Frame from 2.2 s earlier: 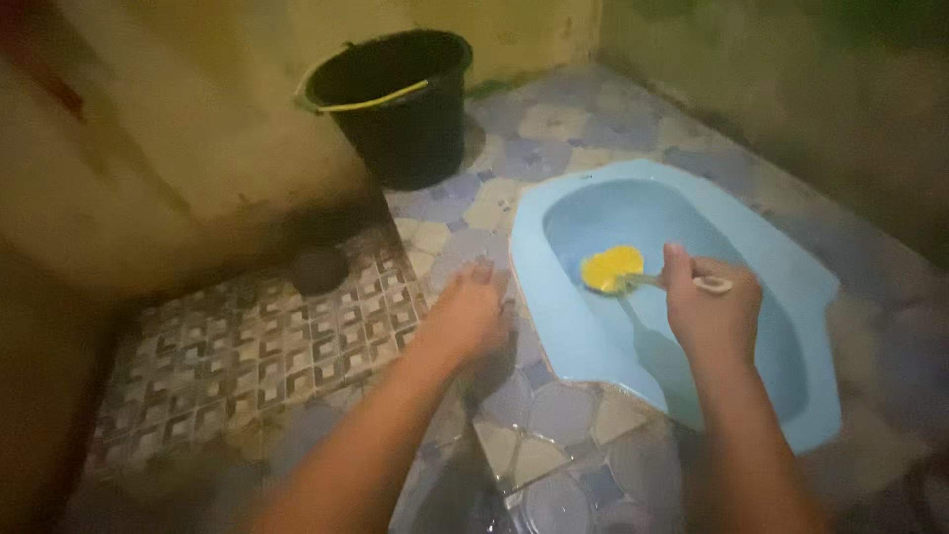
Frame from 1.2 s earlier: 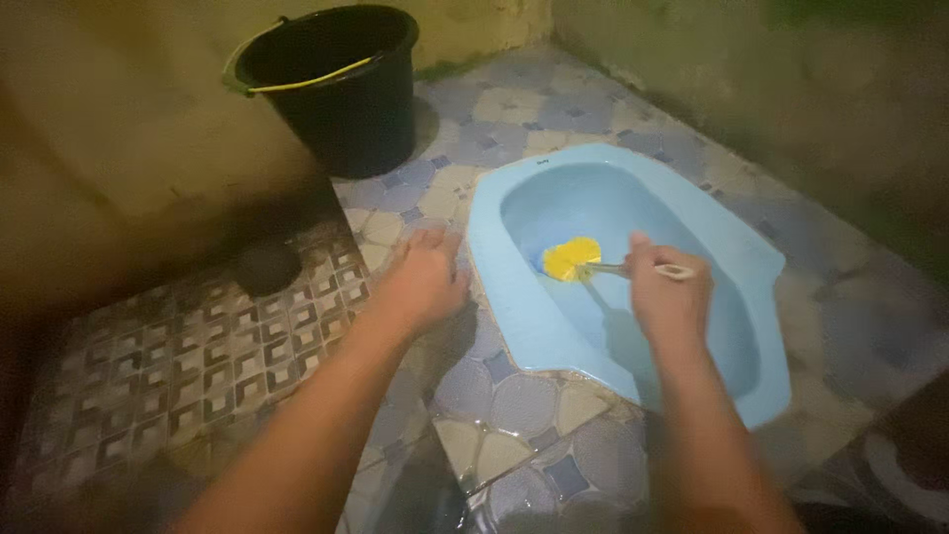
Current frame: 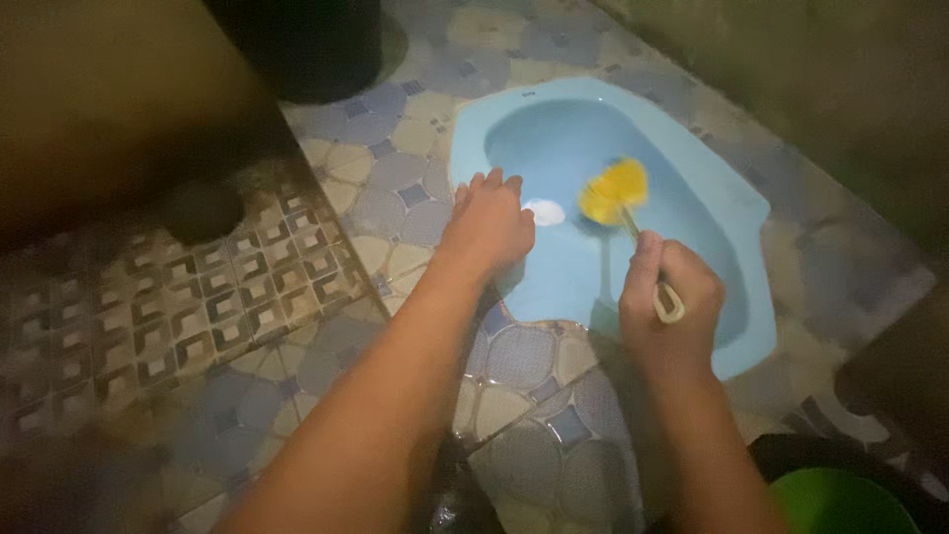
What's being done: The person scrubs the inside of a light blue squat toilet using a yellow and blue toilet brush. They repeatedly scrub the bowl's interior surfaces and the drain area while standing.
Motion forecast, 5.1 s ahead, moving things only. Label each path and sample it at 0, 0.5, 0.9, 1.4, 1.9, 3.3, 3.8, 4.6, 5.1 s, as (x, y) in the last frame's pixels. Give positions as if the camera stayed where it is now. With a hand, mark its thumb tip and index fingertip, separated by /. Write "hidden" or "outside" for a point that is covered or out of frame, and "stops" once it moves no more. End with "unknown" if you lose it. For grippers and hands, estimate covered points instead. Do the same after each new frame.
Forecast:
yellow and blue toilet brush: (629, 223) (709, 271) (660, 265) (630, 250) (623, 250) (604, 204) (590, 223) (599, 229) (607, 222)
left hand: (525, 218)/(514, 186) (527, 222)/(516, 192) (529, 226)/(520, 195) (528, 229)/(517, 196) (534, 233)/(527, 200) (526, 240)/(517, 214) (524, 237)/(513, 208) (514, 232)/(503, 199) (510, 235)/(500, 200)
right hand: (652, 239)/(643, 282) (711, 267)/(696, 288) (913, 312)/(880, 323) (779, 242)/(741, 274) (734, 250)/(697, 275) (684, 221)/(658, 222) (593, 236)/(597, 238) (628, 294)/(623, 282) (658, 273)/(644, 269)

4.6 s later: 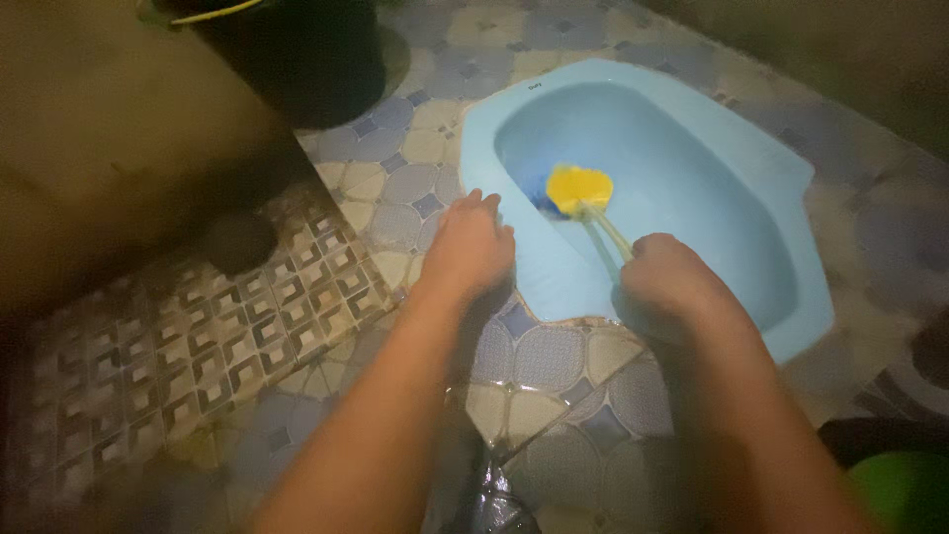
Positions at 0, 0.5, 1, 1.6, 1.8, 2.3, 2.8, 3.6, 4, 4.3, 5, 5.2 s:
yellow and blue toilet brush: (598, 215) (603, 207) (581, 212) (616, 172) (581, 204) (594, 189) (594, 201) (654, 191) (621, 169) (613, 191) (619, 196) (638, 231)
left hand: (507, 230)/(493, 197) (504, 233)/(492, 198) (506, 235)/(495, 199) (512, 235)/(499, 203) (507, 233)/(495, 200) (510, 232)/(501, 203) (509, 228)/(497, 194) (521, 224)/(513, 188) (524, 231)/(518, 197) (522, 228)/(513, 196) (537, 232)/(529, 200) (527, 224)/(518, 197)
right hand: (635, 280)/(629, 267) (662, 255)/(650, 251) (631, 251)/(620, 238) (631, 231)/(629, 212) (643, 264)/(625, 245) (621, 233)/(616, 230) (649, 224)/(619, 226) (692, 288)/(688, 239) (662, 266)/(653, 223) (668, 281)/(664, 238) (642, 266)/(654, 234) (651, 299)/(667, 272)

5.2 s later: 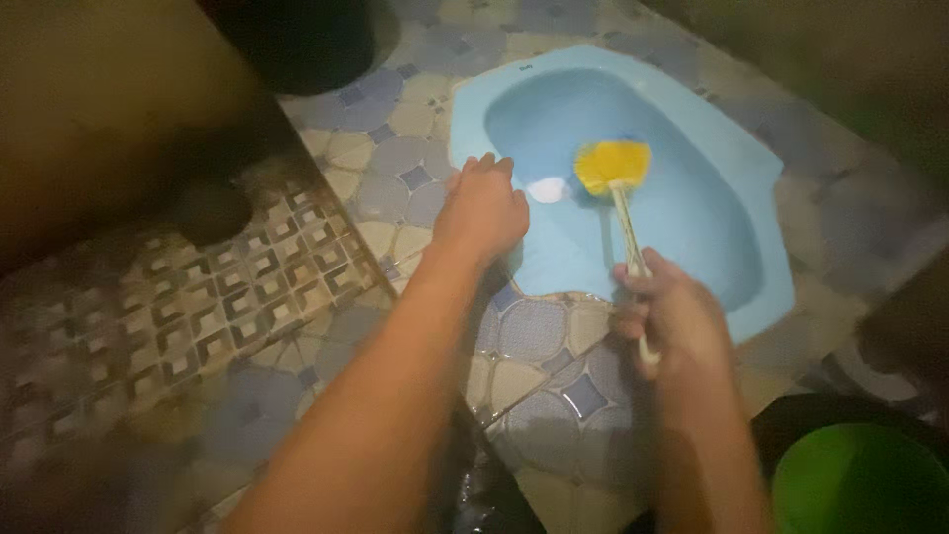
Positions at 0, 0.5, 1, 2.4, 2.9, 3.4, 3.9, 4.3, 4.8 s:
yellow and blue toilet brush: (621, 208) (595, 169) (566, 145) (589, 155) (615, 203) (577, 194) (601, 200) (635, 218) (729, 277)
left hand: (515, 198)/(506, 171) (542, 208)/(537, 182) (549, 199)/(543, 178) (541, 196)/(539, 176) (556, 213)/(556, 192) (519, 229)/(511, 194) (515, 235)/(507, 198) (513, 237)/(504, 205) (526, 240)/(514, 209)
right hand: (632, 272)/(646, 249) (614, 233)/(625, 213) (593, 225)/(590, 212) (629, 212)/(629, 199) (677, 268)/(663, 256) (630, 236)/(627, 238) (635, 240)/(634, 257) (716, 271)/(700, 279) (879, 326)/(860, 344)

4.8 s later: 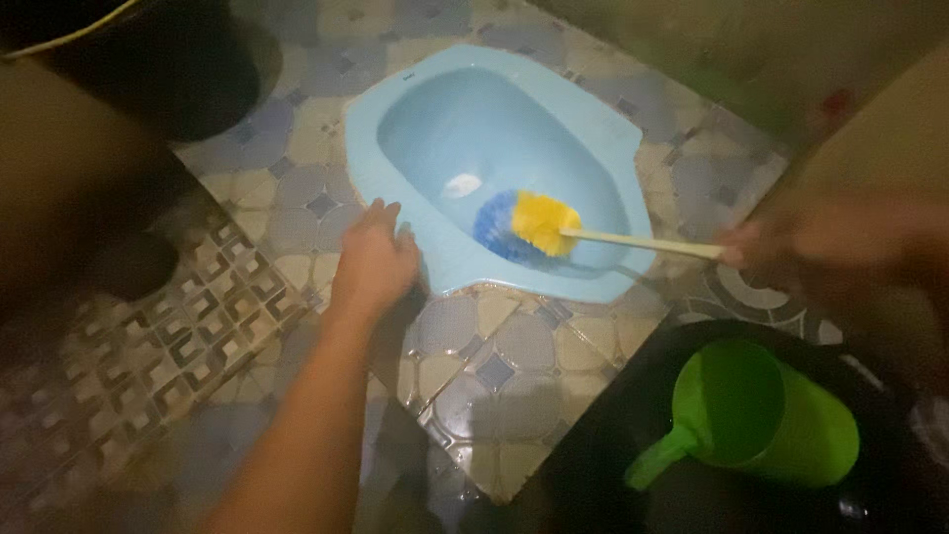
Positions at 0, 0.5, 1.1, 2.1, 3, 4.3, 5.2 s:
yellow and blue toilet brush: (587, 234) (485, 208) (559, 204) (516, 160) (510, 152) (427, 181) (438, 158)
left hand: (406, 235)/(393, 207) (410, 237)/(395, 205) (403, 229)/(389, 201) (394, 222)/(379, 198) (390, 220)/(376, 200) (391, 217)/(377, 197) (387, 214)/(373, 193)
right hand: (696, 255)/(692, 272) (547, 251)/(549, 240) (658, 275)/(628, 248) (599, 223)/(576, 190) (581, 205)/(579, 195) (489, 233)/(481, 230) (476, 211)/(476, 204)

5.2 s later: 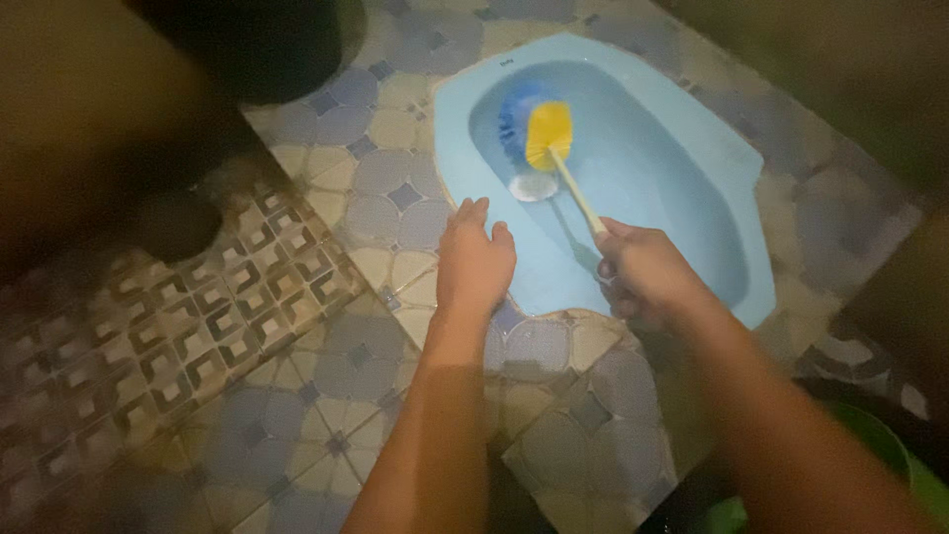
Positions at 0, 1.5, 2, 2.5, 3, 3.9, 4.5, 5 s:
yellow and blue toilet brush: (564, 172) (640, 207) (609, 156) (646, 229) (651, 252) (659, 252) (671, 265) (631, 226)
left hand: (500, 226)/(481, 200) (503, 229)/(486, 200) (490, 227)/(473, 199) (497, 201)/(481, 174) (512, 202)/(498, 167) (523, 206)/(510, 178) stops
right hand: (603, 238)/(593, 227) (653, 292)/(645, 279) (612, 228)/(605, 220) (630, 288)/(631, 291) (635, 318)/(630, 312) (643, 325)/(640, 330) (671, 339)/(667, 329) (653, 297)/(645, 298)

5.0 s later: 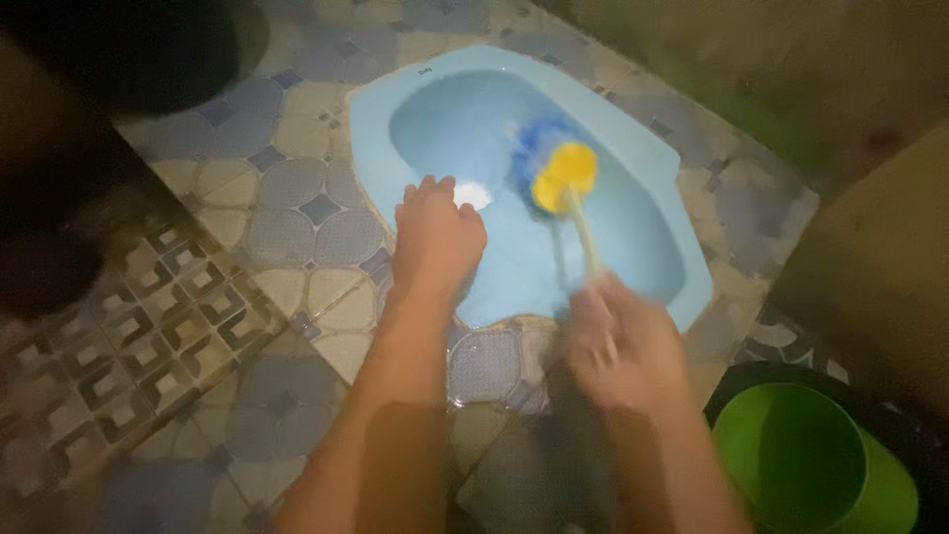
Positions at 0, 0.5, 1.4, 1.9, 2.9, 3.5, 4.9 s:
yellow and blue toilet brush: (575, 212) (524, 161) (608, 232) (541, 176) (552, 173) (534, 235) (574, 224)
left hand: (464, 209)/(447, 181) (454, 210)/(437, 180) (454, 211)/(439, 185) (454, 211)/(438, 183) (450, 215)/(435, 187) (432, 213)/(405, 175) (487, 225)/(475, 185)
right hand: (608, 283)/(600, 285) (546, 215)/(545, 218) (649, 319)/(636, 317) (579, 240)/(572, 241) (587, 237)/(574, 226) (632, 312)/(617, 287) (651, 317)/(629, 274)

